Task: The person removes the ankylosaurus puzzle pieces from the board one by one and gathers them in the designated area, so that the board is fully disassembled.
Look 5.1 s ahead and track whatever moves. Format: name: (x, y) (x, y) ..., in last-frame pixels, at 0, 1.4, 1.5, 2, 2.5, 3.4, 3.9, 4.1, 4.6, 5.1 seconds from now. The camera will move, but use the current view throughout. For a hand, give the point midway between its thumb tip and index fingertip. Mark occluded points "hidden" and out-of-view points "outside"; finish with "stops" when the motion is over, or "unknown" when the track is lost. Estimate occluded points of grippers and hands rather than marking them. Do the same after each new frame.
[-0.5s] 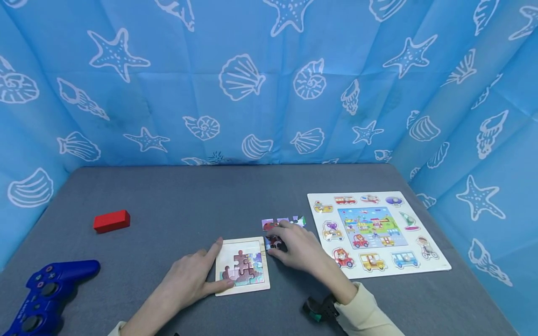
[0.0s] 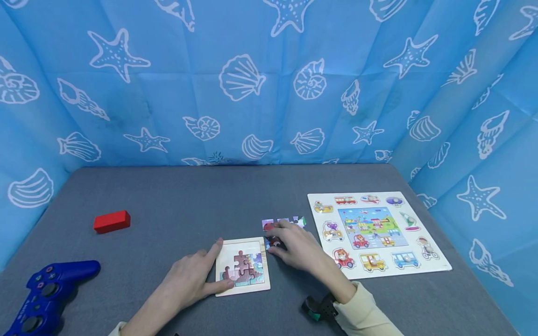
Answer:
right hand: (272, 242) (263, 243) (259, 245) (241, 266) (241, 267) (243, 268) (242, 267) (242, 266) (239, 269) (242, 270)

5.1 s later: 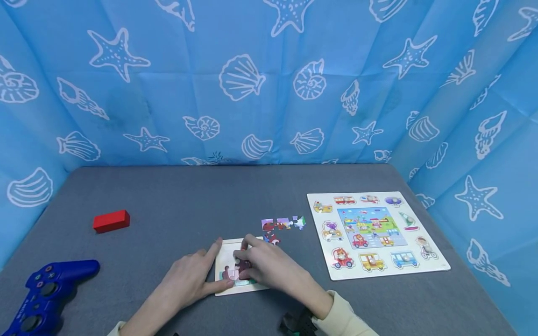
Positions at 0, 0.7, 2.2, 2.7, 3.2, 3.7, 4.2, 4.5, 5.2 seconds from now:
ankylosaurus puzzle piece, dark red body: (242, 263) (241, 261) (257, 255) (257, 253) (267, 248) (289, 240) stops
right hand: (241, 269) (244, 265) (260, 261) (259, 259) (271, 249) (293, 241) (290, 240) (289, 240) (270, 247)

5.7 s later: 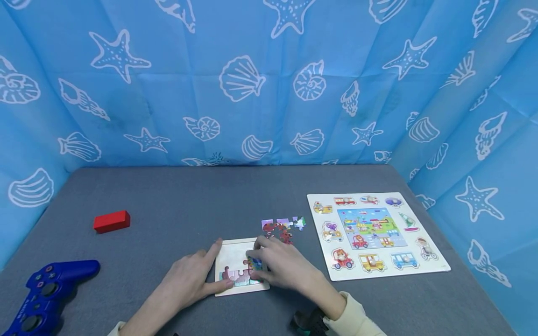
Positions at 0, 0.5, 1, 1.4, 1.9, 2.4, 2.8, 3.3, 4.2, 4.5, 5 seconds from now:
ankylosaurus puzzle piece, blue with orange patch: (255, 262) (254, 261) (254, 261) (254, 262) (254, 262) (255, 260) (264, 254) (283, 249) (303, 240) stops
right hand: (253, 267) (254, 265) (258, 263) (256, 260) (255, 265) (257, 262) (266, 255) (285, 247) (307, 239) stops

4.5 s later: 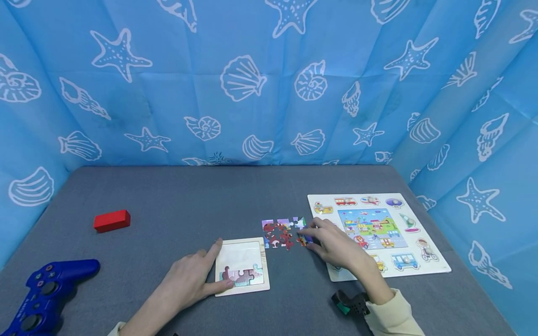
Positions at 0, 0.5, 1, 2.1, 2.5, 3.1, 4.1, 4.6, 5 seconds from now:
left hand: (234, 262) (234, 262) (234, 263) (234, 261) (233, 266) (233, 271) stops
right hand: (307, 240) (306, 238) (305, 239) (247, 260) (233, 275) (232, 279) (232, 285) (232, 287) (228, 286)

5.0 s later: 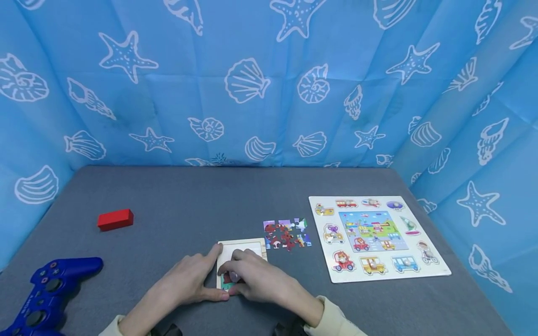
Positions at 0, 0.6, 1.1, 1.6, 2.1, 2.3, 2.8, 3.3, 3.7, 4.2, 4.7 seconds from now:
ankylosaurus puzzle piece, teal and red corner: (230, 279) (232, 278) (231, 275) (244, 270) (272, 260) (276, 261) stops
right hand: (229, 285) (231, 281) (231, 278) (246, 269) (271, 262) (276, 263) (276, 264) (276, 262) (273, 261) (252, 272) (246, 287)

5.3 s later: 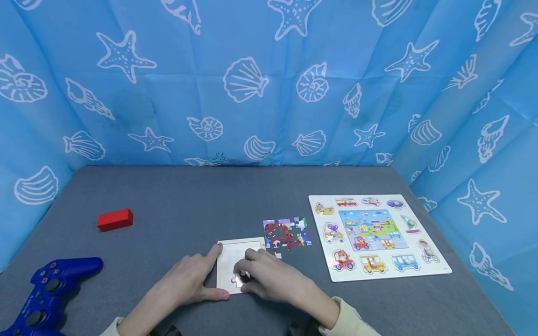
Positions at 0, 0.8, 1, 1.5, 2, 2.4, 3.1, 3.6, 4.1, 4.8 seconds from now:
ankylosaurus puzzle piece, red legs with teal edge: (241, 279) (242, 280) (242, 281) (254, 275) (276, 267) (288, 264) (290, 259) stops
right hand: (245, 284) (242, 286) (242, 286) (255, 277) (276, 268) (288, 266) (292, 260) stops

